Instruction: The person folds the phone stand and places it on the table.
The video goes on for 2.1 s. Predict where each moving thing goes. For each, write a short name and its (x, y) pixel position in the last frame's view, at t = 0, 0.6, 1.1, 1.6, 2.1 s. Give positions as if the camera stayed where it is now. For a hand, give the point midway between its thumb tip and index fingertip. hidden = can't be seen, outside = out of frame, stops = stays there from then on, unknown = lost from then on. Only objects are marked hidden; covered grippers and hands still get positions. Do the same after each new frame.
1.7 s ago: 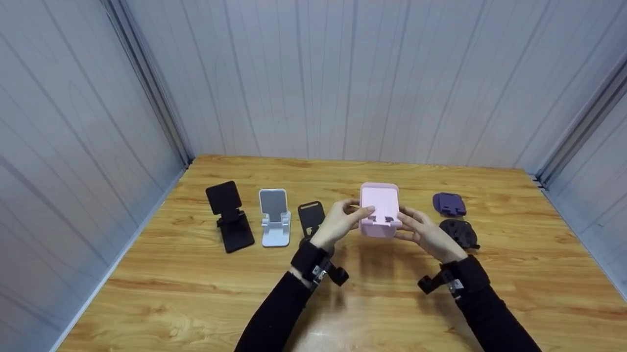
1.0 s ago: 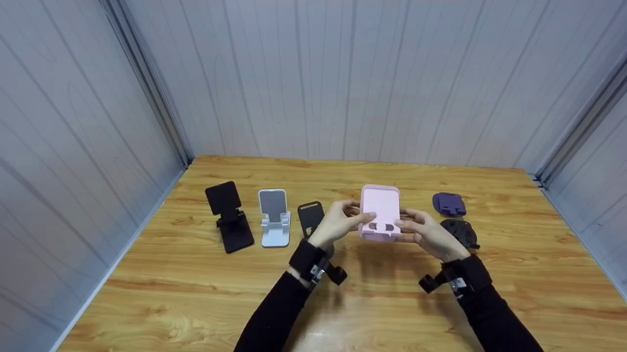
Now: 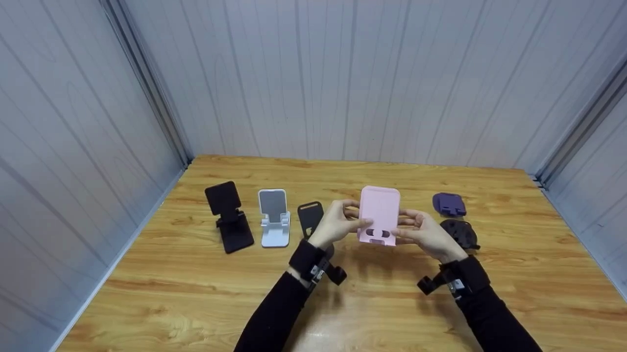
pink phone stand: (378, 215) (380, 214) (391, 209) (409, 198) hidden
left hand: (366, 215) (367, 212) (369, 195) (363, 222) unknown
right hand: (388, 221) (390, 218) (402, 208) (418, 196) unknown

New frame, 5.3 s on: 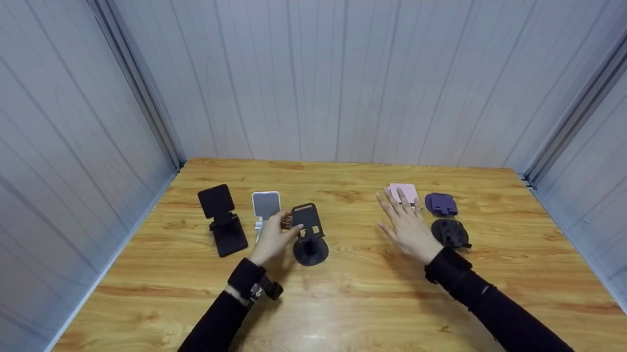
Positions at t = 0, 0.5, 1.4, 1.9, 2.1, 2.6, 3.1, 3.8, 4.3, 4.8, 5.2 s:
dark gray phone stand with round base: (310, 234) (311, 232) (347, 218) (358, 217) (362, 219) (366, 218) (367, 219) (368, 219) (368, 216) (371, 219) (374, 221)
left hand: (296, 219) (298, 220) (338, 205) (350, 204) (354, 206) (357, 207) (357, 210) (355, 212) (355, 212) (357, 215) (360, 219)
right hand: (377, 208) (371, 216) (361, 223) (358, 224) (360, 227) (366, 222) (369, 223) (368, 221) (370, 214) (381, 211) (386, 209)

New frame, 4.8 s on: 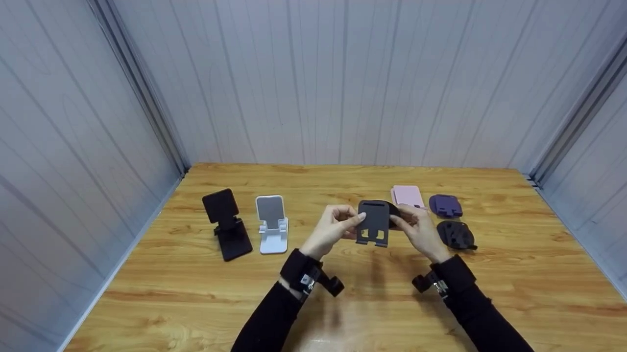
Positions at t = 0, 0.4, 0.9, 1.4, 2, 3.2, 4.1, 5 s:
right hand: (384, 213) (390, 212) (390, 211) (390, 211) (394, 205) (381, 211) (377, 216) (372, 219)

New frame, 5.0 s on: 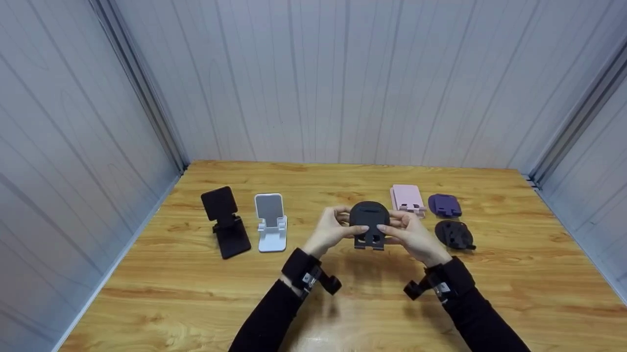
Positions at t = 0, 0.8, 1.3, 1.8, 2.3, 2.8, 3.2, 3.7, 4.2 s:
dark gray phone stand with round base: (369, 224) (376, 218) (384, 215) (398, 216) (412, 229) (415, 234) (412, 235) (411, 235) (407, 234)
left hand: (362, 220) (363, 209) (365, 210) (364, 219) (350, 214) (335, 209) (334, 211) (331, 212) (327, 209)
right hand: (371, 218) (382, 211) (387, 208) (402, 207) (415, 215) (418, 224) stops

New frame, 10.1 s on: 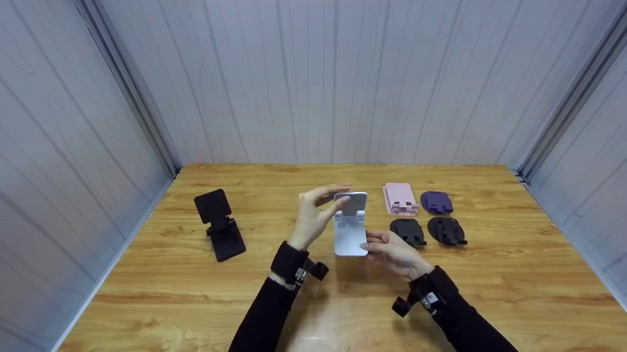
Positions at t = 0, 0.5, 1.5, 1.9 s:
white phone stand: (350, 223) (365, 221) (369, 216) (370, 213)
left hand: (346, 192) (359, 213) stops
right hand: (354, 239) (368, 225) (378, 212) (377, 219)

